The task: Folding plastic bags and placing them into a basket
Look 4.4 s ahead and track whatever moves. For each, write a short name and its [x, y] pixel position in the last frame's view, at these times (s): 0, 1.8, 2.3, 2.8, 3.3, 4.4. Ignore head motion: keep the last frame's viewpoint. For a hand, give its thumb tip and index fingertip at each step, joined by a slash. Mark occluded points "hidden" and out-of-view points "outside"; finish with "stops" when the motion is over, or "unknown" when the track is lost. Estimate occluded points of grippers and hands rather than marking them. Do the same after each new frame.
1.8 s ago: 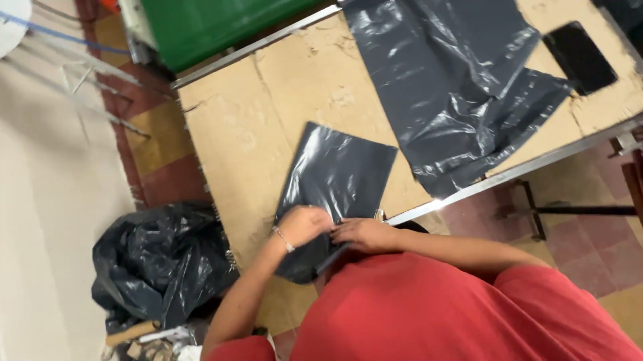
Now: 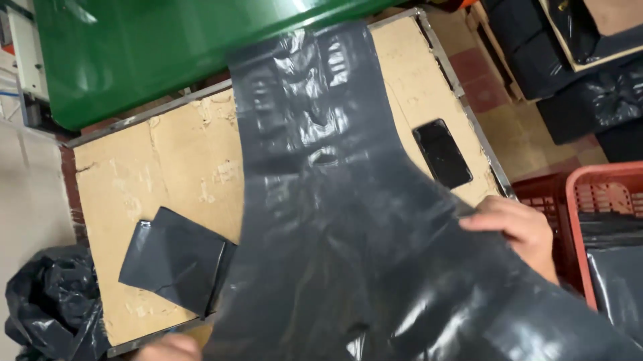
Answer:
black plastic bag: [337, 221] [331, 164] [328, 167] [327, 170] [337, 181] [368, 202]
right hand: [469, 237]/[462, 219] [397, 131]/[396, 127] [409, 167]/[396, 153] [412, 185]/[399, 181] [335, 240]/[322, 219] [386, 211]/[403, 194]

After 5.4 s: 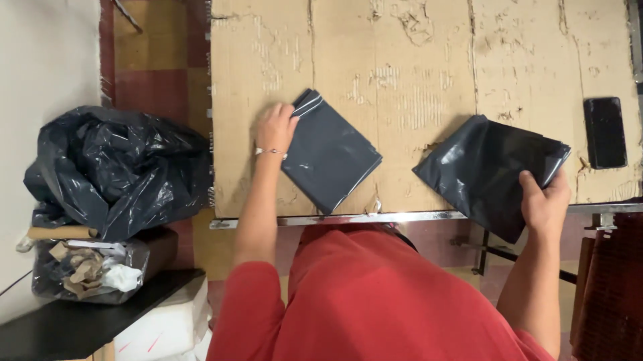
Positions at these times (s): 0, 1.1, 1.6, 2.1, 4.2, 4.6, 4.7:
black plastic bag: [328, 152] [321, 152] [557, 223] outside hidden hidden hidden
black plastic bag: [490, 172] [325, 151] [562, 215] outside hidden hidden hidden
left hand: [295, 118]/[290, 112] [307, 123]/[293, 110] [603, 190]/[624, 148] outside unknown
right hand: [527, 174]/[533, 166] [362, 164]/[385, 152] [555, 226]/[561, 214] outside [489, 156]/[502, 141] [468, 139]/[483, 129] [473, 135]/[485, 130]

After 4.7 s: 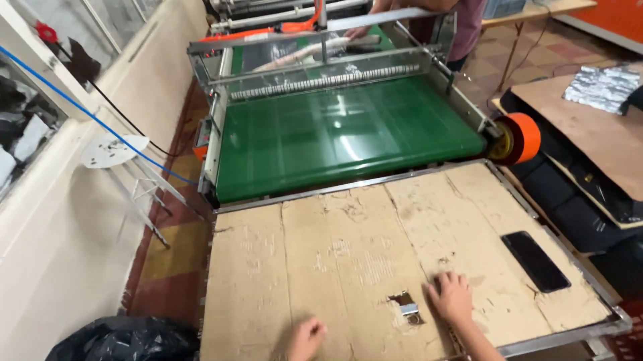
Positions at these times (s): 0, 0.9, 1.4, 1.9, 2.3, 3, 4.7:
black plastic bag: hidden [289, 120] [283, 157] [311, 257] [284, 300] [290, 261] [294, 301]
black plastic bag: hidden [389, 118] [396, 156] [423, 227] stops
left hand: [326, 327]/[323, 331] [280, 197]/[288, 201] [269, 229]/[274, 228] [290, 337]/[284, 333] [252, 268]/[250, 273] [241, 345]/[235, 349] [268, 288]/[268, 294]
right hand: [425, 282]/[435, 276] [406, 170]/[399, 177] [426, 219]/[425, 221] [358, 319]/[354, 294] [372, 360]/[366, 345] [359, 285]/[365, 283] [346, 286]/[341, 286]

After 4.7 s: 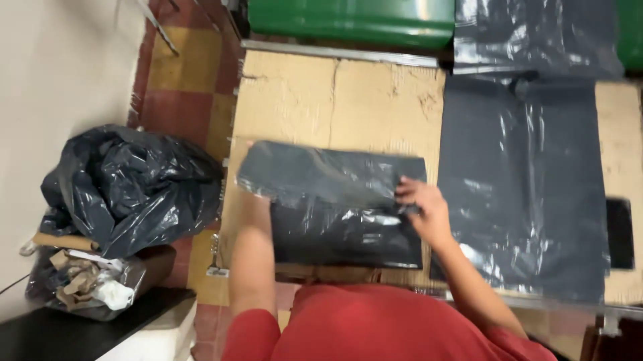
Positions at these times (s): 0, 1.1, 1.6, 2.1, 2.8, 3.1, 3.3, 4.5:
black plastic bag: [342, 206] [341, 211] [352, 222] [318, 222] [310, 214] stops
black plastic bag: [527, 150] [527, 150] [527, 150] [538, 159] [537, 139] [545, 145] [552, 152] [574, 263]
left hand: [304, 165]/[300, 167] [287, 266]/[282, 257] [308, 195]/[315, 213] [336, 213]/[333, 189] [449, 246]/[460, 219] [439, 244]/[457, 220] [458, 262]/[463, 221] [341, 261]/[349, 260]
right hand: [402, 200]/[398, 201] [322, 272]/[327, 232] [368, 270]/[362, 264] [542, 233]/[547, 229] [574, 184]/[598, 175] [585, 213]/[606, 182] [588, 212]/[585, 201] outside

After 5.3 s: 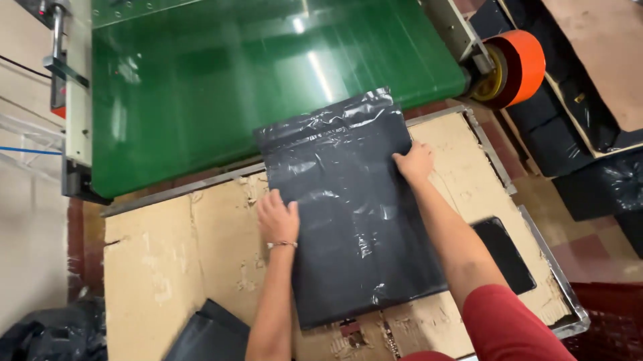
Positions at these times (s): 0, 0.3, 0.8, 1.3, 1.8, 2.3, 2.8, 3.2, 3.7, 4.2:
black plastic bag: [352, 211] [347, 206] [352, 209] [363, 215] [368, 263] [365, 258] [373, 272] [397, 287] [428, 289] [444, 299]
left hand: [296, 204]/[280, 192] [380, 237]/[367, 209] [379, 239]/[369, 211] [315, 208]/[322, 196] [283, 270]/[275, 251] [289, 278]/[296, 263] [319, 333]/[309, 316] outside [372, 270]/[365, 276] [413, 295]/[403, 288]
right hand: [393, 156]/[411, 149] [385, 161]/[412, 145] [383, 145]/[403, 131] [415, 172]/[423, 160] [460, 268]/[442, 247] [452, 252]/[444, 243] [463, 298]/[457, 293] [397, 352]/[382, 328] [458, 313]/[445, 315] [476, 314]/[484, 304]

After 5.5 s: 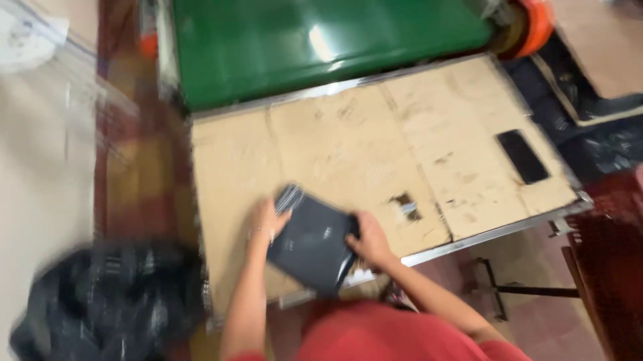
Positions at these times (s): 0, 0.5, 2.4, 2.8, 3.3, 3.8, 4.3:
black plastic bag: [309, 243] [440, 228] hidden hidden hidden hidden hidden
black plastic bag: [312, 239] [452, 220] outside hidden hidden hidden hidden
black plastic bag: hidden hidden hidden hidden outside [251, 47] [287, 138]
black plastic bag: hidden hidden hidden hidden outside [379, 8] [428, 89]
left hand: [291, 213]/[274, 206] [439, 206]/[424, 159] [595, 284]/[598, 286] [338, 129]/[341, 135] [270, 95]/[276, 102] [256, 112]/[266, 123] [265, 229]/[265, 236]
right hand: [346, 238]/[352, 213] [454, 221]/[446, 207] outside [469, 153]/[466, 151] [391, 69]/[385, 78] [405, 74]/[402, 80] [390, 220]/[389, 192]

